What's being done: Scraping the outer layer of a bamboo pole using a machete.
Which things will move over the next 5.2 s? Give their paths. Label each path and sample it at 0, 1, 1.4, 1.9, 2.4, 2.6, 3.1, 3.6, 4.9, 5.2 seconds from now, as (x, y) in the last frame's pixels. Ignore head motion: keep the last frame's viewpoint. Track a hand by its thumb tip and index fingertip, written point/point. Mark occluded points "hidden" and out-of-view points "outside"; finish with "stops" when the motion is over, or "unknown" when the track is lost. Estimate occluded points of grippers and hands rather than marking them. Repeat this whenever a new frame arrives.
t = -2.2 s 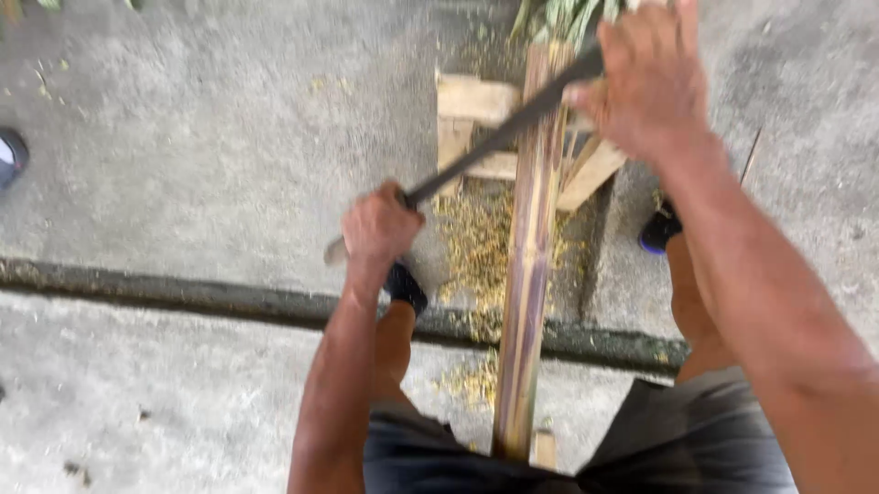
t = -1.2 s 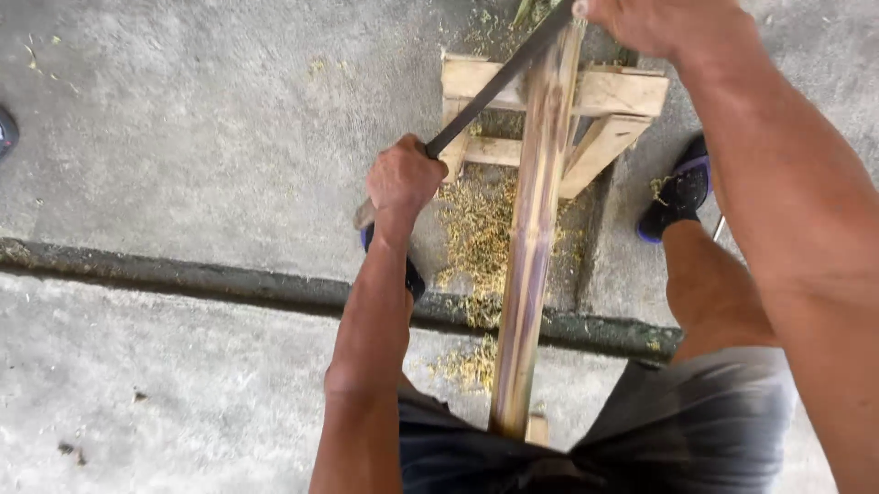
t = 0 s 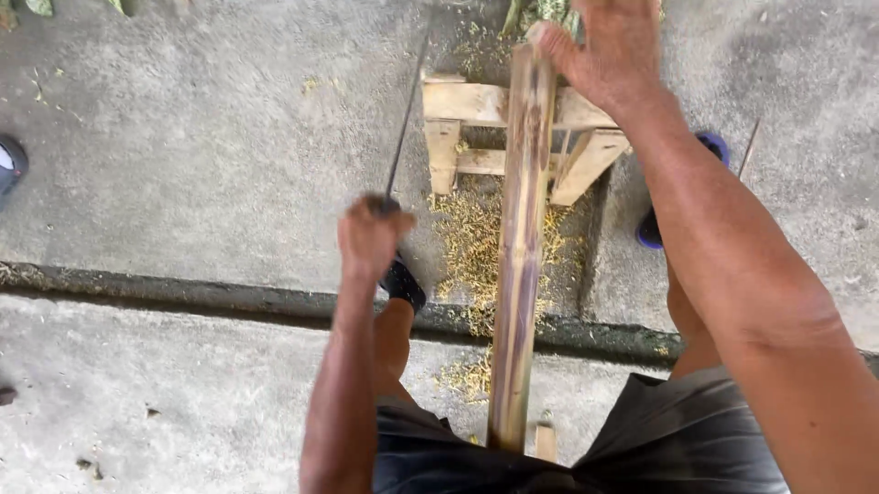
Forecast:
long dark machete with wooden handle: (402, 130) (414, 170) (412, 182) (412, 199) (409, 202) (406, 200) (414, 205) (425, 203) (500, 207) (545, 236)
bamboo pole: (519, 251) (502, 280) (512, 285) (540, 272) (532, 276) (530, 263) (536, 273) (524, 278) (518, 271) (515, 261)
left hand: (393, 216)/(391, 217) (415, 268)/(411, 259) (413, 275)/(411, 267) (420, 281)/(413, 269) (414, 278)/(409, 268) (410, 279)/(404, 268) (410, 284)/(406, 268) (423, 278)/(422, 268) (447, 277)/(435, 262) (457, 286)/(446, 272)
right hand: (544, 42)/outside (538, 193)/(557, 141) (510, 291)/(559, 249) (510, 404)/(550, 365) (517, 304)/(584, 272) (523, 258)/(585, 222) (522, 285)/(569, 251) (506, 315)/(543, 296) (485, 346)/(505, 302) (487, 328)/(515, 282)

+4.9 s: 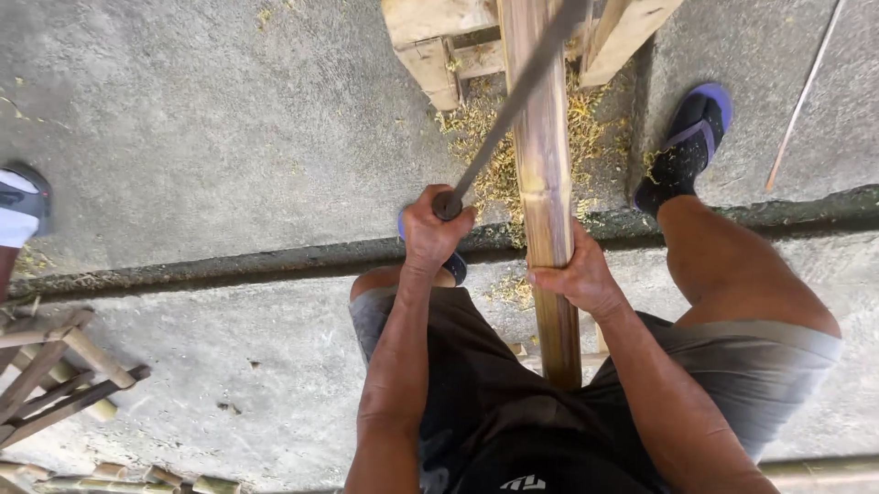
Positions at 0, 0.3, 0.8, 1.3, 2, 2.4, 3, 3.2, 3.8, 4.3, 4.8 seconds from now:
long dark machete with wooden handle: (511, 110) (572, 133) (561, 143) (580, 179) (570, 168) (560, 170) (565, 174) (560, 168) (556, 160) (569, 156) (555, 127)
bamboo pole: (545, 185) (538, 169) (538, 178) stops
left hand: (469, 208)/(452, 195) (481, 217)/(465, 205) (476, 243)/(459, 227) (459, 244)/(445, 233) (444, 225)/(429, 214) (439, 216)/(423, 216) (438, 223)/(427, 223) (436, 208)/(424, 213) (439, 204)/(426, 201) (448, 209)/(438, 202) (428, 207)/(420, 189)
right hand: (525, 275)/(540, 219) (523, 255)/(547, 194) (600, 193)/(609, 168) (703, 109)/(679, 120) (698, 99)/(678, 111) (702, 102)/(675, 113) (706, 101)/(687, 110) (709, 90)/(686, 108) (706, 89)/(680, 97) (712, 91)/(690, 97) (708, 56)/(721, 43)

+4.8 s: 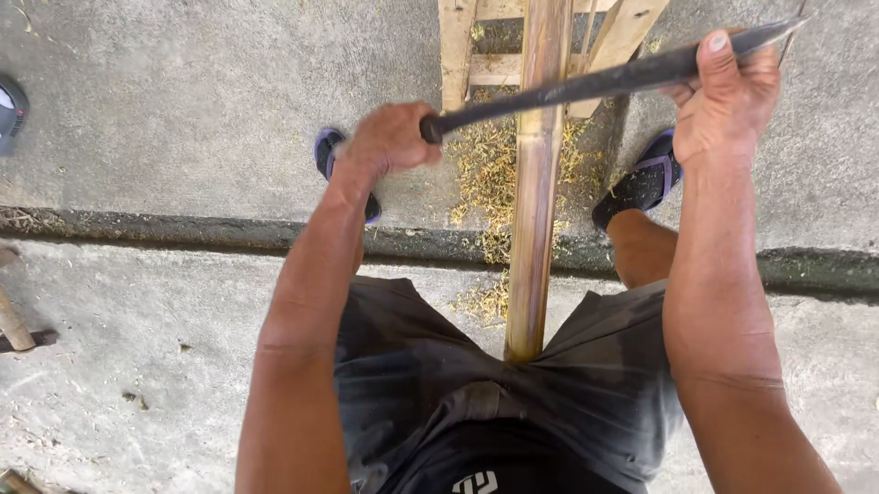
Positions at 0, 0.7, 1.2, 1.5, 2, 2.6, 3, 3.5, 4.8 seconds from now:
long dark machete with wooden handle: (570, 91) (568, 100) (574, 101) (579, 122) (565, 57) (553, 120) (539, 111) (533, 99) (528, 112)
left hand: (435, 157)/(431, 140) (430, 142)/(429, 138) (437, 150)/(436, 140) (443, 169)/(438, 163) (424, 97)/(427, 79) (435, 139)/(426, 133) (431, 130)/(422, 127) (428, 110)/(417, 107) (431, 128)/(424, 121)
right hand: (713, 35)/(724, 33) (718, 54)/(719, 53) (708, 63)/(714, 72) (717, 76)/(723, 77) (708, 26)/(702, 32) (696, 89)/(691, 83) (683, 84)/(686, 89) (626, 105)/(637, 86) (622, 129)/(623, 110)

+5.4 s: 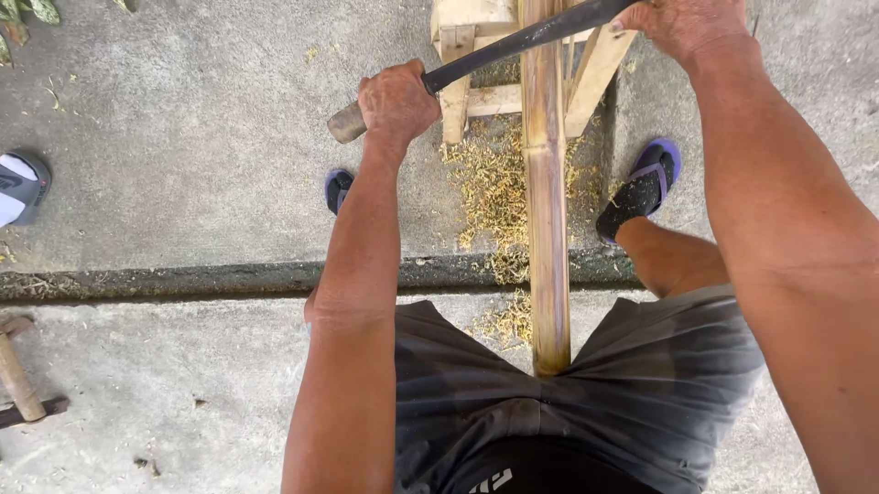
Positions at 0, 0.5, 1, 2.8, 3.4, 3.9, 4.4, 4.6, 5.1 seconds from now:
long dark machete with wooden handle: (519, 41) (527, 138) (518, 39) (514, 43) (517, 103) (528, 111) (523, 128) (533, 130) (540, 103)
left hand: (422, 92)/(420, 84) (426, 162)/(421, 169) (423, 92)/(421, 94) (412, 91)/(408, 90) (418, 124)/(412, 127) (427, 144)/(419, 146) (431, 155)/(421, 158) (432, 161)/(424, 166) (439, 138)/(436, 139)
right hand: (616, 25)/(633, 12) (619, 131)/(626, 101) (617, 23)/(631, 7) unknown

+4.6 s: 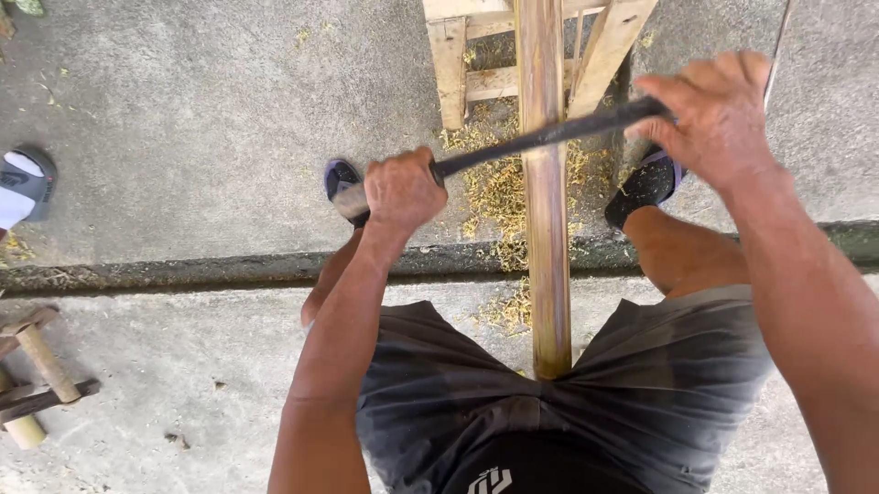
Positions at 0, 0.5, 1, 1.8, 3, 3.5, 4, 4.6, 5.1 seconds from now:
long dark machete with wooden handle: (536, 139) (542, 111) (540, 56) (560, 148) (548, 148) (448, 2) (500, 47) (516, 113) (513, 148)
left hand: (431, 173)/(424, 178) (438, 150)/(434, 150) (450, 121)/(452, 116) (456, 195)/(453, 196) (444, 180)/(436, 189) (388, 48)/(384, 42) (402, 100)/(395, 94) (412, 163)/(410, 164) (417, 167)/(409, 169)
right hand: (636, 133)/(645, 91) (650, 103)/(657, 68) (661, 24)/(681, 4) (635, 141)/(664, 73) (640, 126)/(672, 76) unknown

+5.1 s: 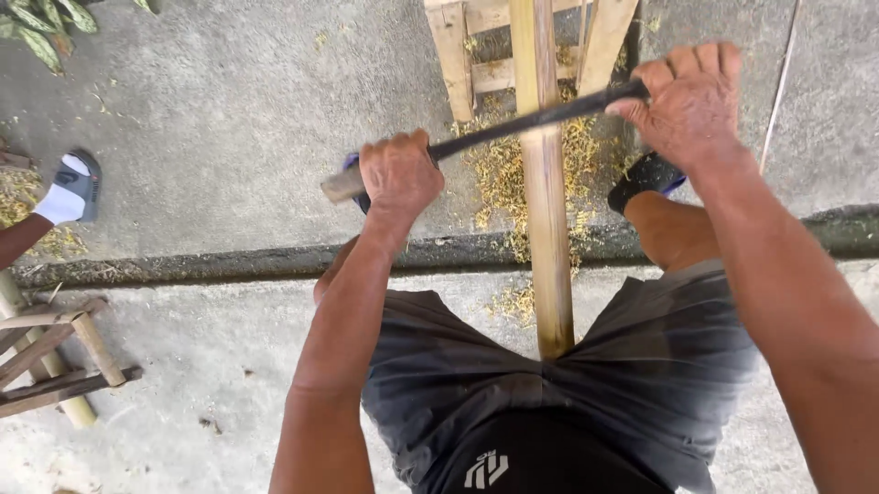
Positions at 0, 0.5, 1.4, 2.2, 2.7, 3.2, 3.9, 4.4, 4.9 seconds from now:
long dark machete with wooden handle: (519, 123) (521, 122) (538, 115) (540, 106) (524, 123) (522, 127) (541, 128) (554, 127) (536, 50)
left hand: (424, 146)/(417, 148) (432, 149)/(421, 157) (442, 144)/(433, 153) (441, 159)/(436, 156) (437, 154)/(431, 156) (433, 156)/(422, 162) (441, 150)/(434, 155) (455, 158)/(445, 159) (464, 128)/(467, 116)
right hand: (614, 104)/(646, 76) (611, 113)/(635, 84) (626, 98)/(666, 74) (624, 95)/(651, 63) (603, 117)/(625, 87) (611, 117)/(638, 92) (639, 123)/(663, 92) (651, 120)/(683, 101) (602, 1)/outside

